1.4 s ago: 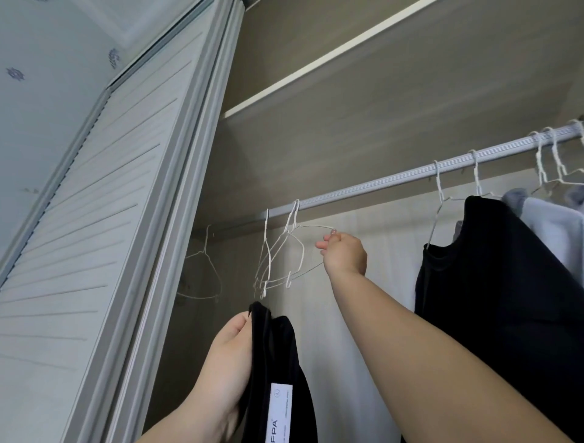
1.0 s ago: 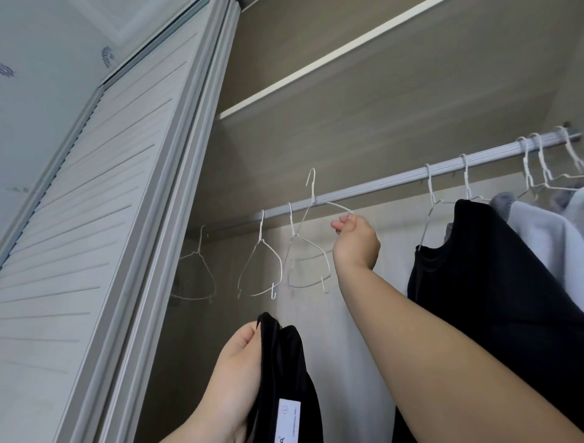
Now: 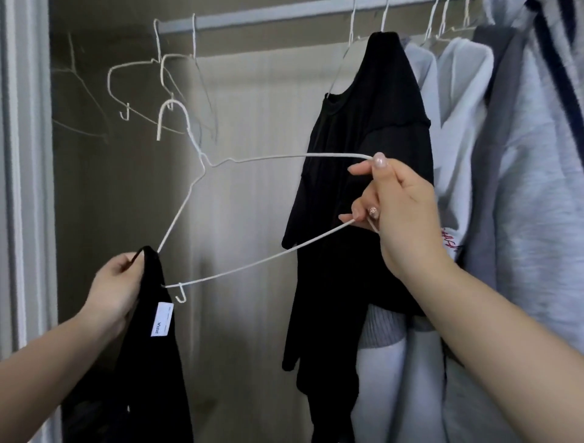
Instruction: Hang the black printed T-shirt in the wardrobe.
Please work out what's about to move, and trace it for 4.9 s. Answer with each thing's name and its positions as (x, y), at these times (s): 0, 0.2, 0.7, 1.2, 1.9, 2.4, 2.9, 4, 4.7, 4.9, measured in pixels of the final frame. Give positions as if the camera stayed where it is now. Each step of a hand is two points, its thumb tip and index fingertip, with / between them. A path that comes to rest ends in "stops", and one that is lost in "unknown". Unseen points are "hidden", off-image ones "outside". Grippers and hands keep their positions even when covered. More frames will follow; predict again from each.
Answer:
black printed T-shirt: (153, 365) (153, 386) (132, 420) outside hidden hidden hidden outside (337, 198) (338, 179)
white wire hanger: (233, 201) (223, 228) (177, 269) (198, 262) (121, 381) hidden outside (297, 382) (311, 52) (316, 48)
left hand: (148, 249)/(154, 264) (151, 262)/(158, 273) (163, 235)/(171, 246) (162, 223)/(172, 216) (48, 258)/(11, 366) outside outside (335, 427)/(271, 305) (348, 99)/(328, 78) (346, 76)/(330, 57)
right hand: (375, 156)/(350, 172) (371, 178)/(345, 196) (323, 208)/(299, 225) (206, 390)/(201, 366) outside outside outside (372, 412)/(344, 399) (321, 80)/(313, 79) (321, 65)/(318, 68)

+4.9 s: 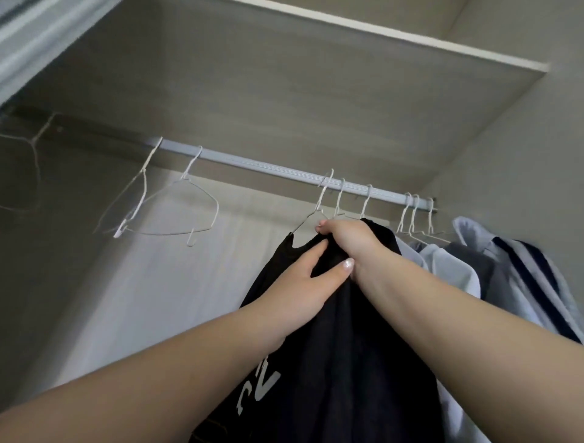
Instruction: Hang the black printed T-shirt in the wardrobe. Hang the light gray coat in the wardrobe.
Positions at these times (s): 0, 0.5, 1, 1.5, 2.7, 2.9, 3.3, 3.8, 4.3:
black printed T-shirt: (315, 365) (304, 334) (281, 424) outside hidden hidden hidden hidden hidden
left hand: (350, 257)/(329, 228) (329, 253)/(317, 234) (288, 325)/(303, 305) unknown
right hand: (317, 230)/(312, 230) (306, 232)/(300, 232) (280, 299)/(279, 267) unknown

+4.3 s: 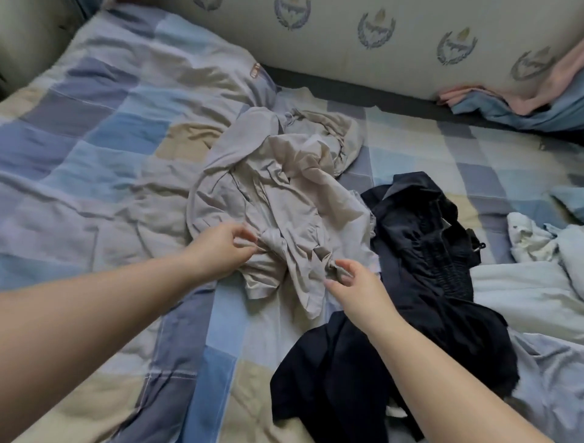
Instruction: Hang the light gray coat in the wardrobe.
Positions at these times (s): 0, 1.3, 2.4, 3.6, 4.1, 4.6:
light gray zip coat: (283, 201) (332, 274) hidden hidden hidden hidden
left hand: (254, 249)/(258, 242) (324, 294)/(321, 311) unknown
right hand: (323, 276)/(332, 255) (350, 357)/(329, 340) unknown

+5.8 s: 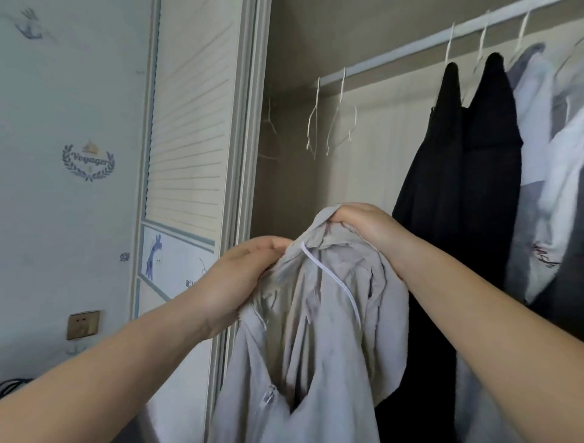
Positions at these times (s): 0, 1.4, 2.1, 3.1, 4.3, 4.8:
light gray zip coat: (315, 333) (299, 205) (294, 193) (289, 340) (248, 431) outside
white wire hanger: (341, 121) (341, 121) (338, 100) (317, 230) (268, 338) (305, 339)
left hand: (286, 248)/(307, 258) (294, 183)/(303, 159) (289, 179)/(298, 149) (296, 253)/(299, 234) (277, 264)/(288, 266) (284, 261)/(297, 263)
right hand: (325, 219)/(318, 221) (341, 118)/(363, 120) (338, 104)/(331, 120) (373, 238)/(360, 267) (309, 418)/(306, 413) outside/(234, 419)

